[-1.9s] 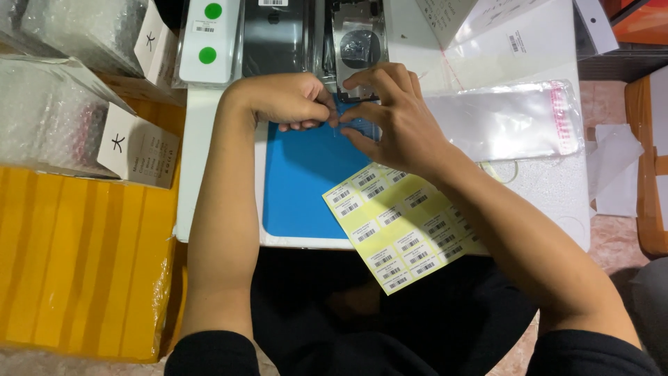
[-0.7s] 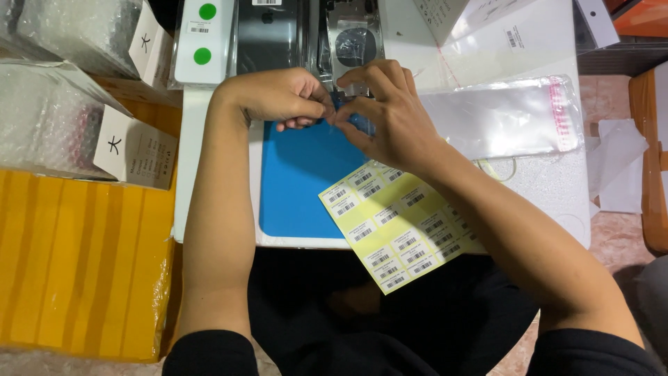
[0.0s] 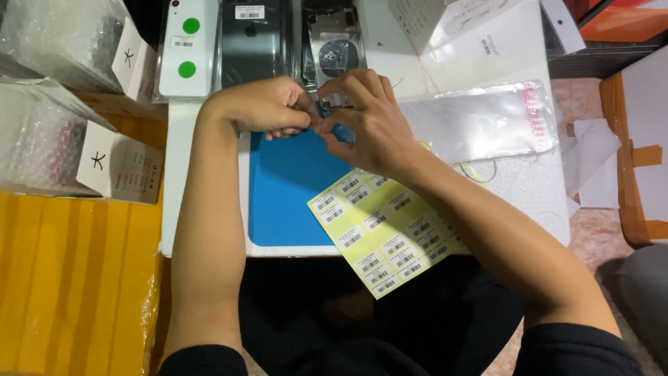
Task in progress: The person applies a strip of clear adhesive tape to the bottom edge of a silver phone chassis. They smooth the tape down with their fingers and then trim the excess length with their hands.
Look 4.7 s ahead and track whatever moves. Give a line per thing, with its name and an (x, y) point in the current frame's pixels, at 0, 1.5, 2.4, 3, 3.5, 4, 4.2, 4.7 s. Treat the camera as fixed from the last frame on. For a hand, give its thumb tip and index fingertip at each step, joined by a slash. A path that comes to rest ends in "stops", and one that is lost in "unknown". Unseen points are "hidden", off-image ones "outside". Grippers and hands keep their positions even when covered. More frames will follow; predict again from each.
left hand: (310, 124)/(313, 136) (312, 121)/(314, 133) (309, 121)/(314, 134) (308, 119)/(311, 129) (325, 121)/(310, 132) (324, 120)/(311, 134) (323, 120)/(311, 134) (316, 124)/(319, 134)

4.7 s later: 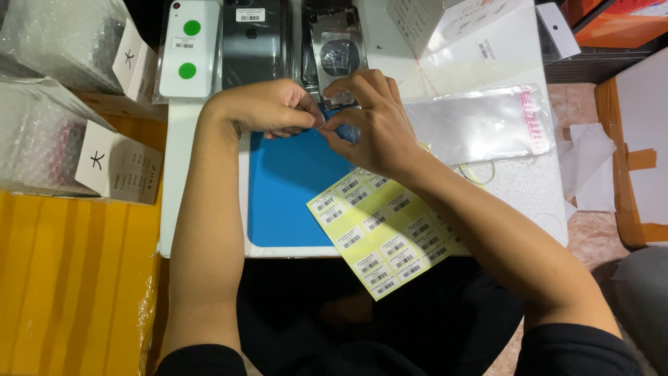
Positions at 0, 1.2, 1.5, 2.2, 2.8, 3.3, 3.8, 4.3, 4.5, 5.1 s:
left hand: (316, 125)/(319, 134) (321, 124)/(303, 135) (318, 125)/(321, 138) (315, 137)/(321, 137) (312, 134)/(323, 136) (313, 132)/(325, 134) (316, 119)/(299, 136) (309, 121)/(300, 136) (311, 123)/(307, 139) (311, 119)/(297, 133)
right hand: (324, 130)/(330, 129) (333, 129)/(339, 124) (347, 111)/(348, 110) (321, 137)/(325, 125) (320, 136)/(325, 129) (318, 135)/(324, 126) (323, 129)/(326, 130) (326, 132)/(330, 129) (327, 132)/(332, 130) (321, 134)/(324, 115)

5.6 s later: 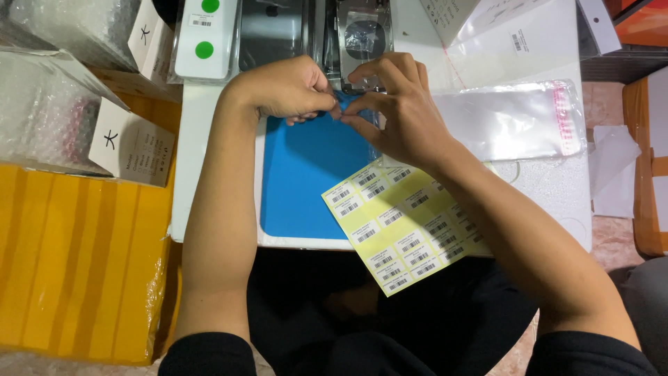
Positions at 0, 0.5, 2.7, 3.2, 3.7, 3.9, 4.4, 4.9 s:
silver phone chassis in clear plastic bag: (363, 40) (366, 39) (374, 40) (376, 38) (373, 36) (392, 12) stops
thin clear tape strip: hidden (380, 84) hidden hidden hidden hidden (443, 34) (434, 48)
left hand: (333, 108)/(329, 124) (333, 110)/(334, 124) (350, 98)/(332, 111) (353, 94)/(327, 108) (336, 70)/(292, 86) (395, 38)/(366, 52) (442, 83)/(443, 37) (437, 83)/(434, 44)
right hand: (338, 124)/(344, 112) (379, 85)/(388, 84) unknown

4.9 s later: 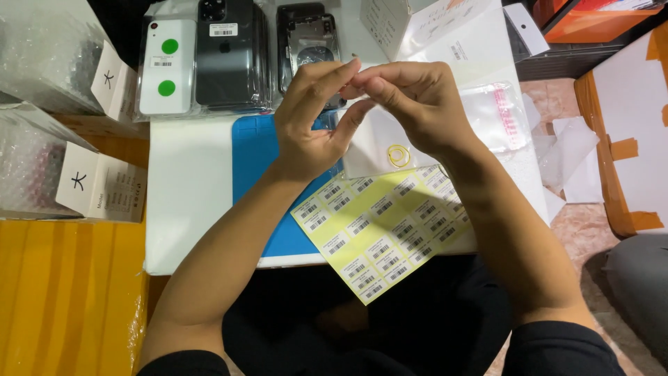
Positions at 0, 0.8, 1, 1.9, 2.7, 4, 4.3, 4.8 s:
thin clear tape strip: (358, 71) (349, 72) (344, 74) (343, 66) (357, 71) hidden hidden hidden
left hand: (369, 101)/(354, 68) (333, 74)/(335, 76) (333, 67)/(343, 58) (342, 78)/(342, 52) (354, 80)/(352, 53) (332, 68)/(346, 83) (325, 69)/(341, 81) (301, 55)/(307, 82)
right hand: (367, 86)/(351, 82) (369, 74)/(361, 74) (355, 88)/(344, 79) (357, 82)/(346, 71) (350, 81)/(359, 75) (569, 32)/(548, 33) (585, 61)/(589, 71) (560, 45)/(582, 66)

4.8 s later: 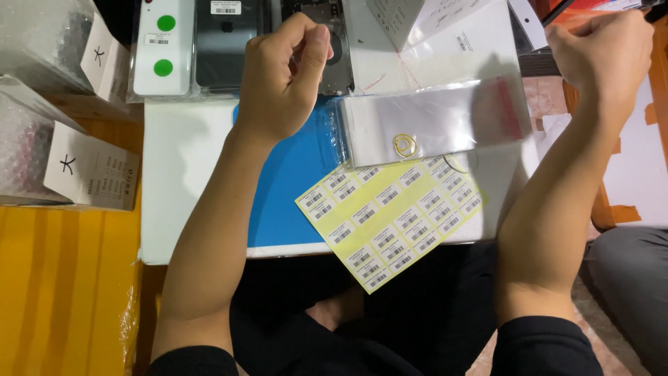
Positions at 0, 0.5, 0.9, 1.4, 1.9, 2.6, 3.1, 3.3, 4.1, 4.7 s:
silver phone chassis in clear plastic bag: (332, 44) (332, 44) (332, 44) (352, 41) (394, 20) (426, 44) (423, 53) (429, 59) (438, 58) (398, 26)
left hand: (325, 34)/(325, 64) (297, 67)/(297, 62) (287, 114)/(301, 78) (315, 95)/(326, 64) (336, 41)/(332, 27) (349, 52)/(344, 43) (357, 56)/(346, 31) (374, 92)/(369, 38) (360, 63)/(373, 46) (342, 66)/(344, 32)
right hand: (564, 40)/(587, 61) (416, 74)/(399, 67) (383, 84)/(358, 53) (367, 80)/(363, 38) (400, 50)/(392, 33) (431, 49)/(425, 36) (420, 49)/(417, 41) (430, 38)/(429, 42) (449, 40)/(443, 50) (417, 46)/(416, 42)

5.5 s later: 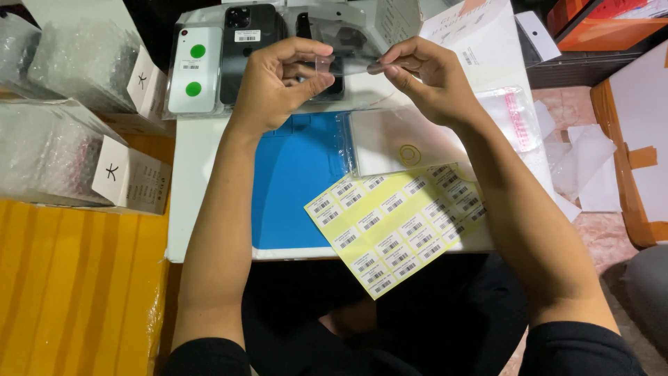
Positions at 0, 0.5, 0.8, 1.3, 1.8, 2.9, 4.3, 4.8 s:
silver phone chassis in clear plastic bag: (350, 44) (348, 43) (349, 42) (350, 44) (348, 48) (348, 55) (355, 74) (380, 230)
left hand: (334, 82)/(330, 52) (335, 81)/(332, 55) (331, 72)/(332, 46) (326, 66)/(325, 58) (327, 68)/(320, 70) (321, 77)/(317, 81) (311, 113)/(309, 119) (353, 303)/(346, 290)
right hand: (385, 70)/(384, 64) (392, 59)/(392, 61) (396, 54)/(394, 59) (394, 56)/(395, 61) (390, 61)/(388, 71) (388, 72)/(386, 79) (405, 111)/(408, 116) (410, 297)/(411, 296)

